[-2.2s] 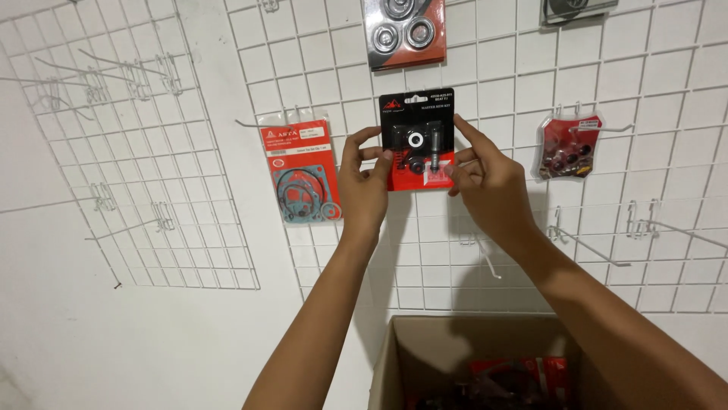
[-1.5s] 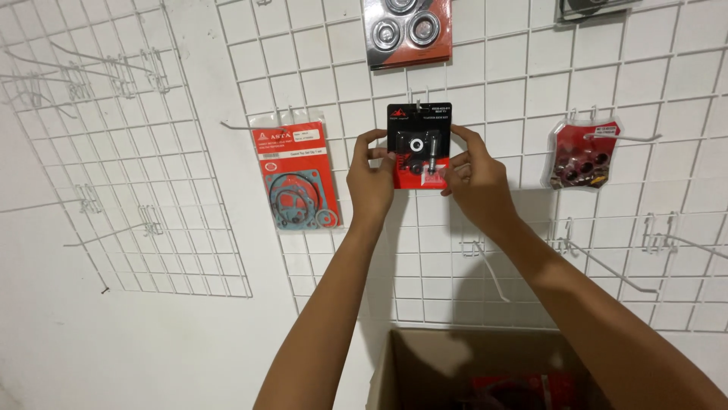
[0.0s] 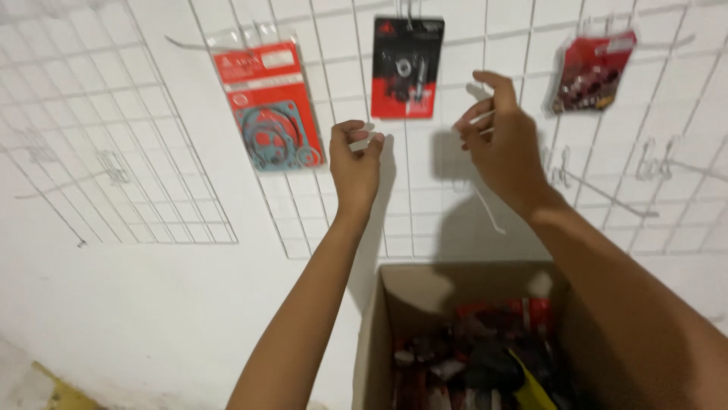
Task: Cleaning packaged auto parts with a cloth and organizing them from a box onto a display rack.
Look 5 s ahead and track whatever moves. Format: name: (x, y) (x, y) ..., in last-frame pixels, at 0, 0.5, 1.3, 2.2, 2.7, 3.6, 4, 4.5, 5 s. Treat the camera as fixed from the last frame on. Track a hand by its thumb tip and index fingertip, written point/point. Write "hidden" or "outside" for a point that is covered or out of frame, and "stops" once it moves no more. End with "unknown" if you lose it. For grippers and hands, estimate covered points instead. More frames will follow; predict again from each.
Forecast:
red and clear packet of pink rollers: hidden hidden hidden (493, 324) (485, 330) (436, 314) (480, 328) (491, 339) (499, 359)
gray and yellow cleaning cloth: (506, 370) (506, 370) (515, 403) (539, 333) (528, 324) (501, 344) (534, 379) (531, 359) (511, 315)
left hand: (377, 139)/(362, 125) (465, 362)/(458, 339) (410, 399)/(416, 381) (478, 288)/(501, 293) (462, 300)/(482, 290) (452, 305)/(458, 305) (484, 319)/(501, 322) (471, 310)/(522, 328) (475, 297)/(523, 321)
right hand: (463, 127)/(476, 76) (499, 354)/(532, 371) (532, 391)/(510, 376) (527, 311)/(540, 279) (509, 351)/(517, 298) (509, 380)/(493, 310) (502, 393)/(506, 363) (509, 345)/(511, 324) (504, 321)/(515, 300)

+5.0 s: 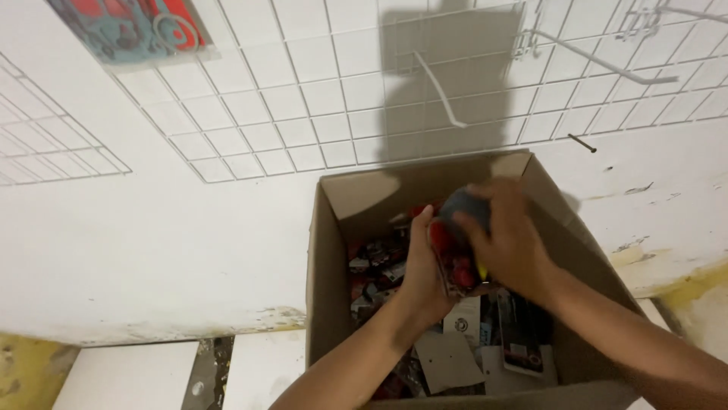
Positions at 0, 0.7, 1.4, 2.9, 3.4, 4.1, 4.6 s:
red and clear packet of pink rollers: (452, 253) (457, 254) (450, 263) (453, 264) (462, 265) (446, 226) (441, 244)
gray and yellow cleaning cloth: (468, 214) (478, 213) (461, 228) (463, 236) (477, 223) (452, 242) (474, 220)
left hand: (427, 192)/(478, 211) (431, 203)/(471, 217) (429, 199)/(469, 209) (441, 208)/(470, 217) (447, 205)/(485, 220) (421, 195)/(463, 216) (417, 184)/(461, 214)
right hand: (458, 214)/(471, 190) (467, 214)/(474, 198) (455, 235)/(458, 212) (452, 241)/(459, 234) (469, 225)/(470, 213) (447, 253)/(450, 246) (462, 221)/(465, 207)

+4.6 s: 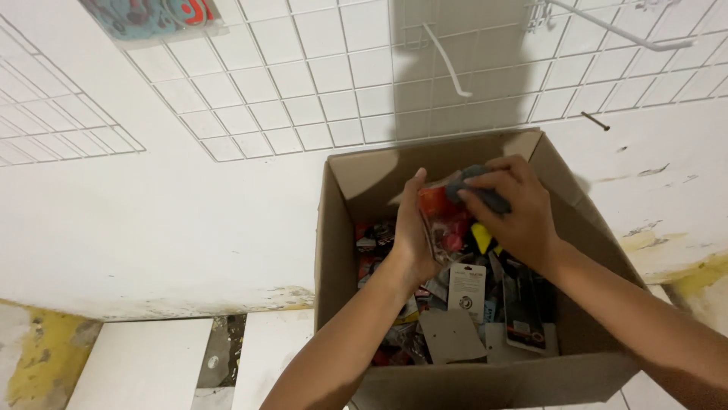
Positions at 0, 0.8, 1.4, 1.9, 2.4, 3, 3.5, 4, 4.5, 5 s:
red and clear packet of pink rollers: (445, 219) (419, 202) (416, 201) (416, 205) (414, 208) (449, 224) (448, 220) (429, 209) (455, 221) (449, 204)
gray and yellow cleaning cloth: (478, 194) (470, 199) (455, 222) (461, 218) (445, 251) (474, 187) (480, 185) (460, 204) (478, 182) (449, 213)
left hand: (418, 159)/(464, 188) (382, 167)/(432, 159) (379, 173)/(426, 170) (373, 182)/(409, 167) (373, 189)/(401, 174) (417, 185)/(452, 191) (421, 179)/(455, 189) (404, 173)/(450, 181) (410, 168)/(460, 184) (422, 181)/(459, 197)
right hand: (465, 195)/(469, 181) (481, 218)/(483, 186) (470, 228)/(461, 198) (484, 220)/(474, 191) (453, 266)/(443, 236) (480, 191)/(463, 181) (486, 194)/(468, 159) (444, 218)/(454, 194) (472, 190)/(487, 166) (448, 231)/(445, 209)

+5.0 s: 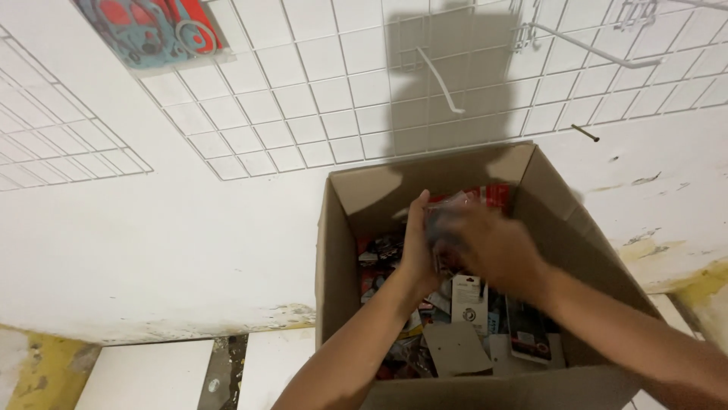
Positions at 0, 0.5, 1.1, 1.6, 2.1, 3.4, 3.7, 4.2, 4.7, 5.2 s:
red and clear packet of pink rollers: (446, 216) (435, 230) (447, 207) (451, 238) (453, 238) (442, 230) (438, 222) (420, 213) (413, 213) (413, 213)
gray and yellow cleaning cloth: (446, 225) (459, 206) (447, 231) (459, 198) (474, 195) (455, 213) (476, 201) (463, 211) (453, 219) (463, 205)
left hand: (419, 195)/(456, 210) (395, 181)/(442, 191) (415, 190)/(454, 200) (433, 188)/(444, 188) (435, 200)/(455, 193) (415, 184)/(444, 184) (409, 175)/(432, 190) (390, 179)/(408, 193) (375, 192)/(413, 175) (372, 189)/(420, 170)
right hand: (446, 242)/(442, 221) (449, 215)/(458, 199) (440, 248)/(437, 222) (456, 207)/(455, 188) (467, 199)/(469, 183) (454, 222)/(439, 208) (474, 202)/(465, 180) (462, 218)/(458, 199) (459, 236)/(448, 213) (465, 209)/(459, 188)

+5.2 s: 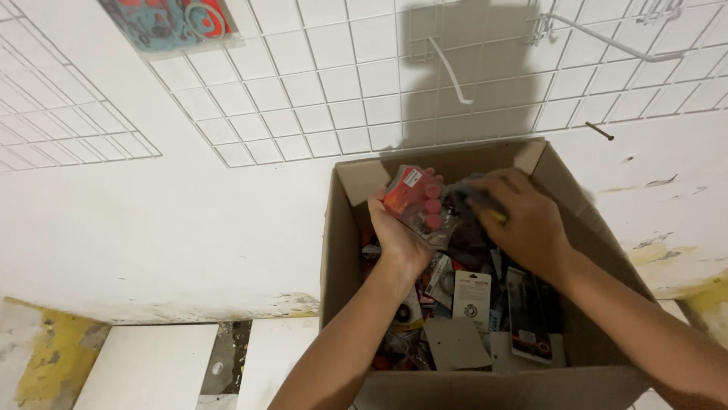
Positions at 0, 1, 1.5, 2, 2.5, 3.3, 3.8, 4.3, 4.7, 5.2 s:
red and clear packet of pink rollers: (421, 206) (444, 218) (434, 212) (450, 212) (446, 215) (464, 231) (464, 231) (463, 230) (443, 209) (451, 237)
gray and yellow cleaning cloth: (472, 200) (476, 196) (476, 207) (488, 202) (487, 205) (499, 202) (498, 199) (496, 199) (499, 190) (464, 201)
left hand: (380, 181)/(429, 163) (410, 185)/(451, 194) (389, 171)/(441, 198) (430, 178)/(447, 191) (437, 181)/(448, 198) (460, 188)/(445, 204) (467, 189)/(467, 206) (466, 186)/(467, 206) (426, 166)/(452, 171) (433, 173)/(445, 178)
right hand: (474, 204)/(469, 183) (462, 208)/(469, 190) (473, 219)/(470, 193) (483, 198)/(484, 189) (477, 201)/(480, 187) (496, 188)/(493, 178) (495, 182)/(496, 172) (495, 184)/(493, 172) (489, 182)/(505, 152) (467, 219)/(467, 197)

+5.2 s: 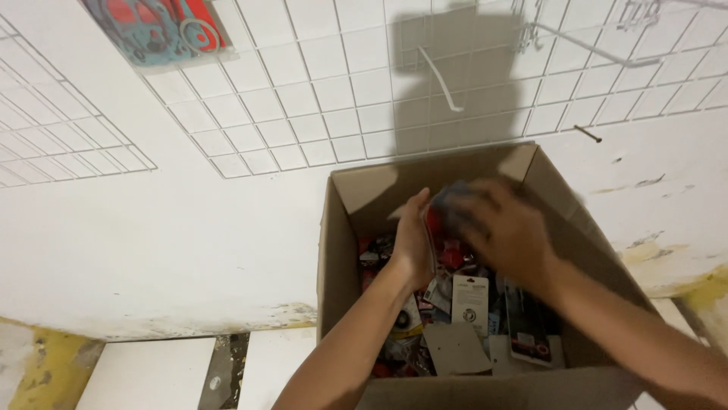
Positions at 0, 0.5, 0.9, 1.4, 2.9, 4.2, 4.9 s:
red and clear packet of pink rollers: (445, 241) (446, 245) (447, 245) (446, 250) (435, 220) (426, 225) (420, 222)
gray and yellow cleaning cloth: (456, 205) (448, 222) (452, 216) (451, 218) (439, 250) (471, 224) (460, 233)
left hand: (424, 179)/(436, 183) (422, 191)/(453, 189) (425, 183)/(453, 179) (418, 180)/(462, 194) (414, 193)/(459, 197) (389, 194)/(439, 179) (381, 193)/(426, 179)
right hand: (459, 223)/(458, 201) (440, 236)/(432, 217) (444, 226)/(439, 208) (454, 231)/(445, 218) (456, 268)/(430, 265) (489, 233)/(468, 219) (475, 236)/(454, 231)

